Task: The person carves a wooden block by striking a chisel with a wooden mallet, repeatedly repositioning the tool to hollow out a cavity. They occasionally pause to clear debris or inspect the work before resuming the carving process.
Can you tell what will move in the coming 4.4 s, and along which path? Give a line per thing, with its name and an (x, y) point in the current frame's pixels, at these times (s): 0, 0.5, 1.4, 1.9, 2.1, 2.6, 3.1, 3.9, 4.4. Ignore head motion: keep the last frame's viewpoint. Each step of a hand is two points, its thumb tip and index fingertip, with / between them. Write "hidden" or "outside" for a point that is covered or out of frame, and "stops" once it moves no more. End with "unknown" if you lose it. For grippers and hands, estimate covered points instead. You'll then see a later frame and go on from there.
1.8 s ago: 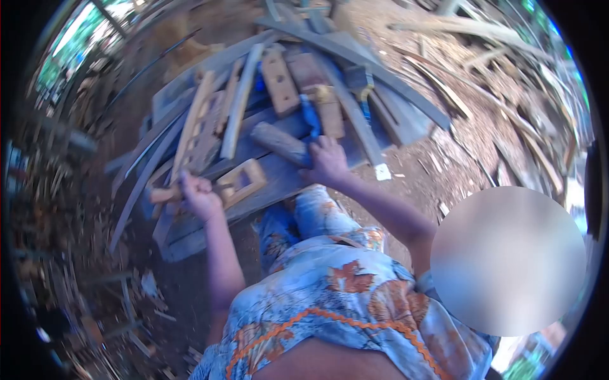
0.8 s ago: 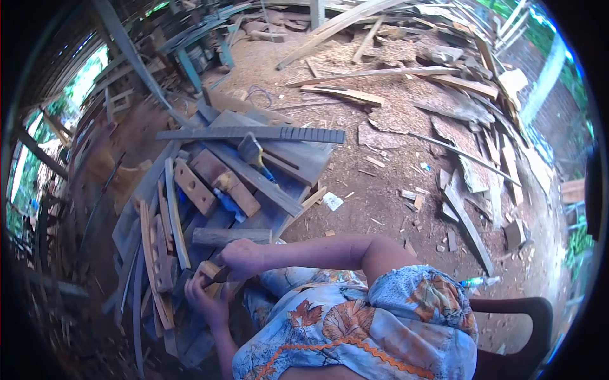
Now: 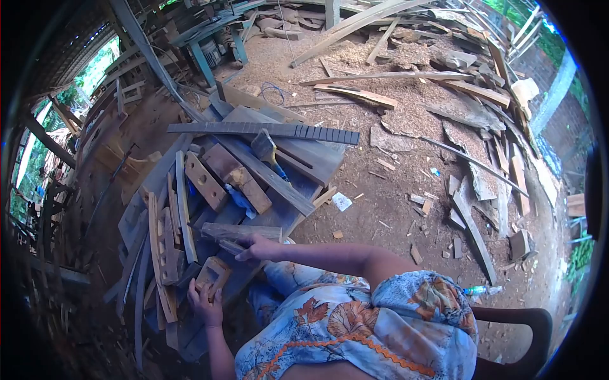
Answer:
wooden-handled chisel: (228, 246) (228, 253) (231, 256) (231, 256) (232, 257) (232, 257) (207, 246) (229, 260) (228, 258)
small wooden block with rectangular cavity: (211, 277) (216, 279) hidden hidden hidden (212, 367) (218, 300) (227, 272) (225, 271)
left hand: (220, 291)/(208, 284) (224, 296)/(208, 288) (211, 351)/(201, 347) (205, 349)/(195, 346) (203, 348)/(193, 345) (220, 368)/(206, 377) (219, 317)/(196, 316) (225, 293)/(198, 279) (229, 284)/(200, 267)
right hand: (238, 259)/(234, 250) (237, 261)/(239, 250) (238, 264)/(239, 251) (239, 264)/(239, 252) (239, 264)/(239, 251) (239, 267)/(238, 251) (225, 251)/(220, 243) (237, 249)/(236, 246) (229, 249)/(231, 243)

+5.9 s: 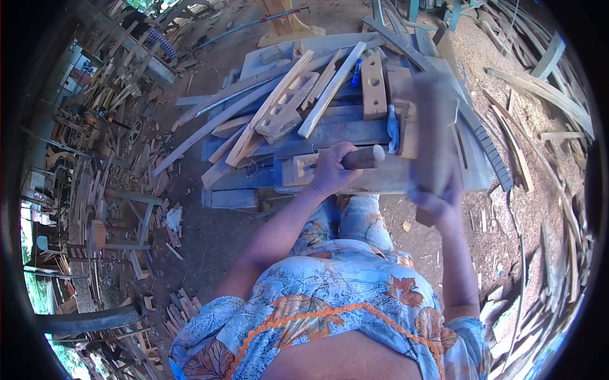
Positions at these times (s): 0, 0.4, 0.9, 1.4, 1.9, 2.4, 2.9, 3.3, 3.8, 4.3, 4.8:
wooden-handled chisel: (350, 161) (351, 164) (351, 164) (350, 165) (343, 165) (276, 133) (236, 142) (242, 145) stops
wooden club mallet: (433, 142) (431, 162) (474, 183) (390, 182) (433, 178) (393, 158) (364, 162) (356, 145) (231, 115) (201, 94) (228, 119)
left hand: (360, 168)/(354, 156) (359, 172)/(355, 158) (359, 171)/(354, 157) (361, 171)/(354, 159) (353, 172)/(346, 160) (295, 133)/(289, 133) (247, 130)/(245, 134) (255, 133)/(251, 137) (252, 134)/(251, 139) stops
right hand: (415, 192)/(428, 154) (406, 204)/(423, 167) (416, 207)/(441, 166) (380, 216)/(393, 179) (393, 209)/(406, 175) (366, 186)/(379, 158) (351, 184)/(364, 164) (340, 175)/(348, 145) (231, 139)/(222, 106) (175, 148)/(171, 115) (231, 146)/(215, 115)

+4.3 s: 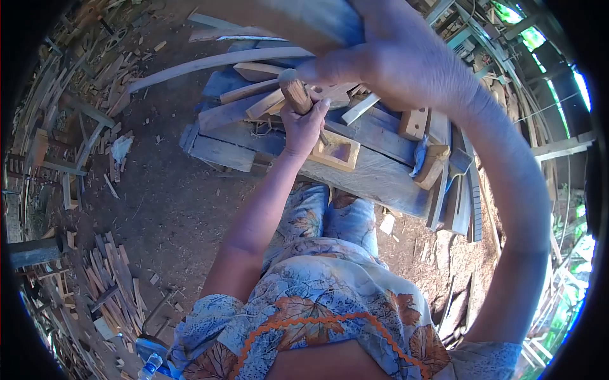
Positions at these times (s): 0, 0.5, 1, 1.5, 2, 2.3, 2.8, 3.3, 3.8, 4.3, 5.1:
wooden club mallet: (309, 19) (298, 66) (300, 38) (350, 32) (310, 75) (313, 82) (311, 24) (309, 57) (319, 56) (352, 26) (336, 51)
left hand: (327, 99)/(322, 107) (329, 101)/(323, 108) (327, 103)/(323, 111) (329, 104)/(324, 108) (323, 101)/(317, 105) (321, 97)/(316, 102) (322, 95)/(316, 99) (321, 92)/(317, 96) (325, 89)/(319, 94) stops
right hand: (315, 72)/(317, 18) (356, 115)/(345, 61) (357, 102)/(350, 51) (344, 87)/(352, 33) (351, 123)/(360, 80) (360, 124)/(355, 83) (340, 90)/(347, 44) (337, 77)/(346, 47) (358, 102)/(365, 64) (348, 88)/(360, 52) (351, 89)/(367, 58)

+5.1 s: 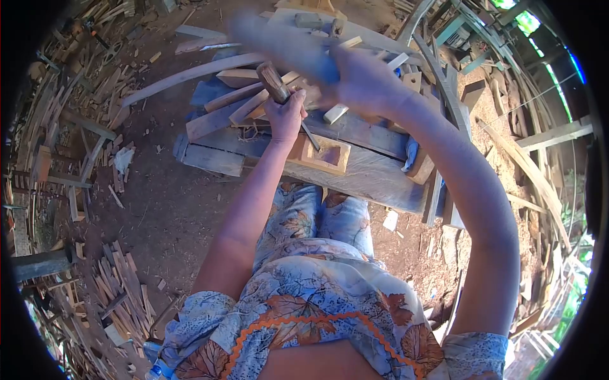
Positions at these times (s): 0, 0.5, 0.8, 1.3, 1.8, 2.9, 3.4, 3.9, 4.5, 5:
wooden-handled chisel: (285, 99) (284, 104) (282, 110) (279, 174) (272, 144) (276, 126) (275, 124) (285, 129) (350, 157) (387, 168)
wooden club mallet: (295, 49) (362, 154) (353, 156) (356, 156) (356, 155) (210, 39) (203, 47) (290, 106) (380, 150) (382, 149)
left hand: (302, 90)/(297, 95) (301, 91)/(294, 96) (296, 92)/(288, 97) (286, 159)/(282, 160) (288, 131)/(282, 134) (297, 121)/(294, 124) (298, 119)/(294, 120) (301, 119)/(297, 120) (364, 157)/(355, 155) (341, 171)/(344, 136)
right hand: (312, 86)/(330, 52) (350, 173)/(356, 165) (339, 172)/(346, 165) (341, 171)/(348, 166) (342, 171)/(347, 164) (274, 120)/(281, 67) (239, 100)/(235, 39) (329, 151)/(334, 104) (379, 179)/(400, 150) (406, 175)/(408, 173)

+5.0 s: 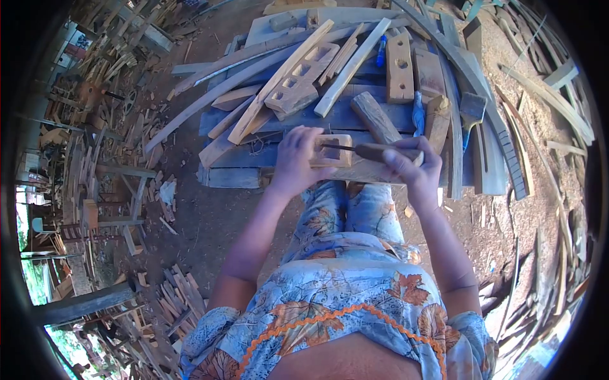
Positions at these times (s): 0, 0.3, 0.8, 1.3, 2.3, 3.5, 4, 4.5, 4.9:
wooden-handled chisel: (366, 151) (376, 156) (386, 159) (377, 164) (376, 172) (385, 153) (375, 143) stops
wooden club mallet: (380, 126) (380, 126) (380, 126) (380, 126) (380, 126) (380, 126) (378, 122) (506, 144) (507, 163)
left hand: (332, 164)/(322, 129) (329, 166)/(320, 137) (329, 168)/(320, 155) (321, 154)/(319, 146) (272, 170)/(270, 171) (396, 163)/(393, 129) (390, 148)/(379, 136) (387, 154)/(379, 138) (388, 155)/(381, 138)
right hand: (387, 154)/(396, 149) (394, 165)/(401, 152) (404, 173)/(414, 156) (389, 183)/(395, 167) (382, 188)/(389, 177) (402, 171)/(403, 143) (391, 169)/(404, 144) (456, 187)/(473, 138) (457, 209)/(474, 165)

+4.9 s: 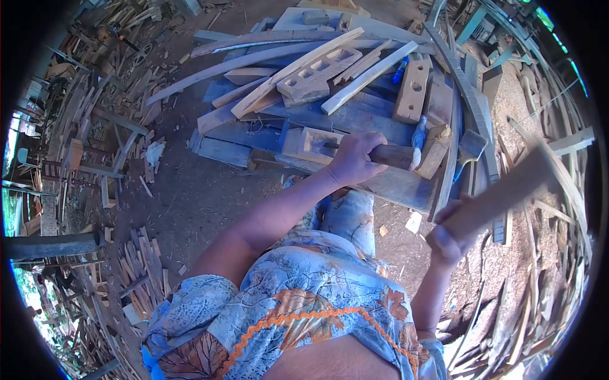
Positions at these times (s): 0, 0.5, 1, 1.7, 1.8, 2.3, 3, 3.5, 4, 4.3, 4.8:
wooden-handled chisel: (376, 153) (377, 156) (375, 157) (373, 157) (371, 157) (370, 156) (368, 157) (368, 154) (367, 155) (387, 176) (373, 166)
wooden club mallet: (495, 198) (500, 243) (421, 179) (416, 187) (424, 183) (491, 218) (472, 197) (470, 230) (413, 190) (471, 207) (469, 207)
left hand: (382, 164)/(380, 146) (387, 167)/(383, 150) (384, 167)/(381, 151) (383, 165)/(379, 150) (381, 163)/(377, 149) (379, 165)/(376, 151) (376, 164)/(373, 150) (377, 163)/(374, 147) (378, 163)/(373, 150) (390, 183)/(391, 171) (382, 173)/(375, 160)
right hand: (439, 228)/(463, 193) (447, 239)/(474, 207) (393, 224)/(412, 197) (395, 228)/(411, 206) (399, 228)/(414, 203) (437, 229)/(459, 205) (414, 233)/(438, 201) (415, 225)/(440, 205) (388, 232)/(400, 206) (438, 231)/(445, 211) (428, 237)/(440, 208)

